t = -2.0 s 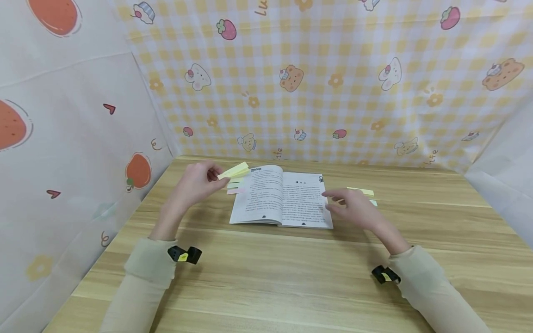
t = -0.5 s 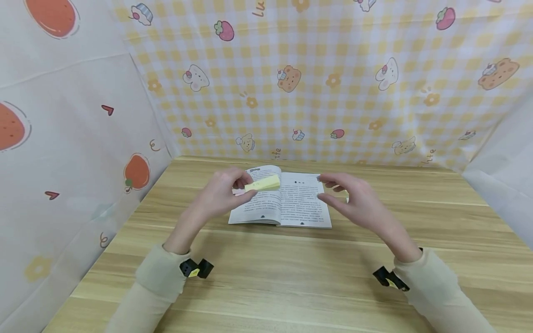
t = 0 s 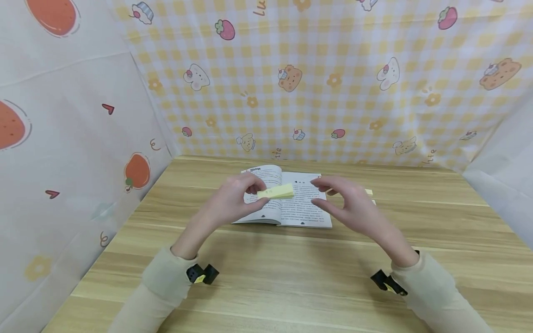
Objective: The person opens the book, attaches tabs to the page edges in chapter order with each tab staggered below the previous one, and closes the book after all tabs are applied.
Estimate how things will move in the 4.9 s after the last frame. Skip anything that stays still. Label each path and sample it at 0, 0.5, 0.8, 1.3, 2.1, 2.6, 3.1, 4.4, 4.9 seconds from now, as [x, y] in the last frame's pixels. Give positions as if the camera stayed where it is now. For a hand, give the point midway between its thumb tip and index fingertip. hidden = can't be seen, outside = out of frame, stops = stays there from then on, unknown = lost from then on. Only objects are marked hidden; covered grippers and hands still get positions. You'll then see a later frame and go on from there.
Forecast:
yellow sticky tab pad: [277, 192] [285, 199] [286, 200] [287, 203] [291, 208] [293, 207] [294, 207] [312, 215] [325, 222]
single yellow sticky tab: hidden hidden hidden hidden hidden [294, 205] [299, 200] [317, 181] [323, 176]
left hand: [262, 198] [271, 205] [272, 205] [274, 208] [279, 214] [280, 212] [280, 209] [300, 218] [313, 224]
right hand: [311, 196] [304, 201] [298, 203] [295, 205] [297, 209] [300, 208] [307, 201] [328, 184] [333, 180]

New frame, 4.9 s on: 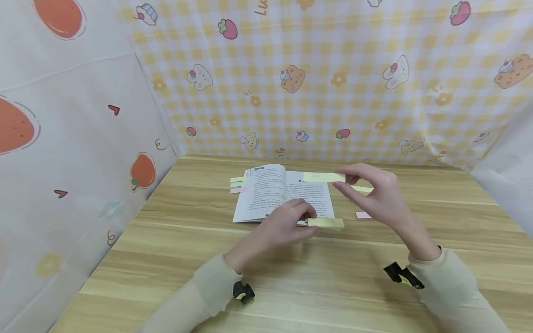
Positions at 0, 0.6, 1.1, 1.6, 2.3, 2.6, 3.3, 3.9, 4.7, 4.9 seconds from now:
yellow sticky tab pad: [326, 223] [342, 224] [353, 226] [367, 229] [373, 230] [375, 232] [375, 236] stops
single yellow sticky tab: [324, 178] [328, 175] [333, 172] [335, 170] [338, 169] [339, 168] [341, 167] stops
left hand: [314, 225] [331, 225] [342, 226] [355, 230] [363, 230] [365, 232] [361, 237] [362, 239] [366, 225] [363, 217]
right hand: [334, 181] [339, 178] [344, 175] [347, 174] [350, 171] [351, 172] stops

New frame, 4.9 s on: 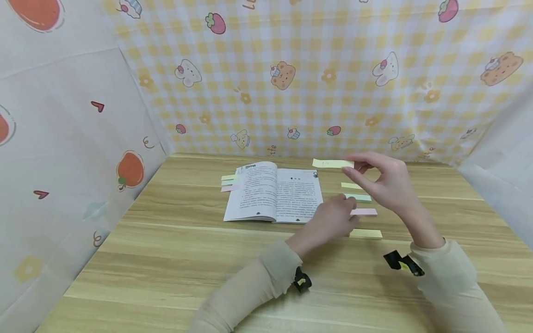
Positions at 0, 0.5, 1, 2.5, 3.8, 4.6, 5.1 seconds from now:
single yellow sticky tab: [333, 164] [336, 161] [341, 158] [336, 170] [328, 190] stops
left hand: [354, 214] [341, 199] [333, 192] [309, 183] [307, 190] [309, 196] [313, 199]
right hand: [343, 166] [346, 163] [352, 161] [343, 172] [334, 188] stops

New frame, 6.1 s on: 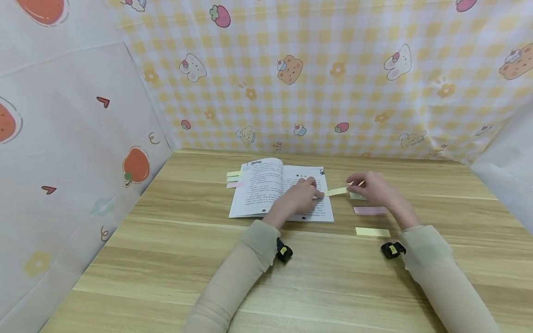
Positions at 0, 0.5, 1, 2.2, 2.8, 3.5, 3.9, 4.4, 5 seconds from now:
left hand: [319, 199] [319, 199] [320, 199] [320, 197] [320, 198] [318, 199] [318, 196] [314, 193] [311, 189]
right hand: [345, 187] [337, 185] [332, 195] [332, 198] [334, 200] [331, 198] [330, 194] [328, 191] [328, 190]

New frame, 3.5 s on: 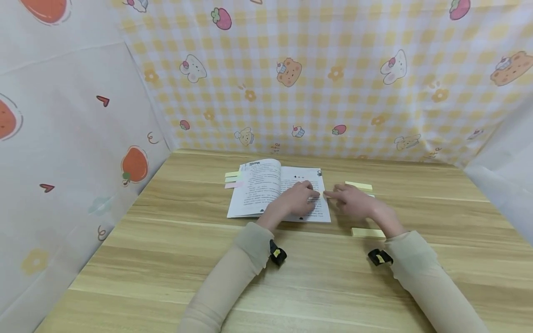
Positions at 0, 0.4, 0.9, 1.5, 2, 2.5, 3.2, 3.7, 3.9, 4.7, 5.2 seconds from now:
left hand: [315, 200] [315, 196] [312, 194] [309, 189] [302, 189] [287, 190] [273, 193] [266, 197] [261, 199] [246, 206] [240, 213]
right hand: [329, 199] [328, 195] [326, 191] [326, 191] [327, 193] [327, 198] [327, 203] [325, 208] [325, 211] [323, 214] [322, 215]

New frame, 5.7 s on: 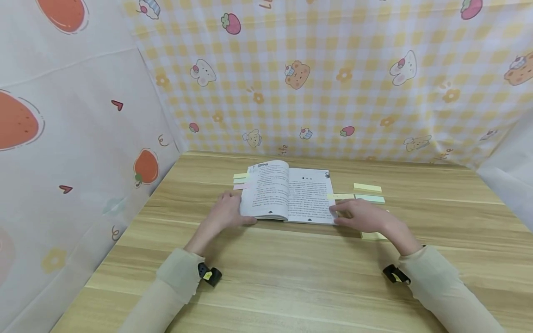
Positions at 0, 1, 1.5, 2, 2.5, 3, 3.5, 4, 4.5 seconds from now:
left hand: [245, 212] [247, 217] [250, 215] [247, 210] [249, 208] [252, 199] [255, 191] [258, 186] [261, 183]
right hand: [330, 216] [329, 217] [329, 217] [329, 217] [329, 217] [330, 207] [329, 199] [322, 194] [309, 189]

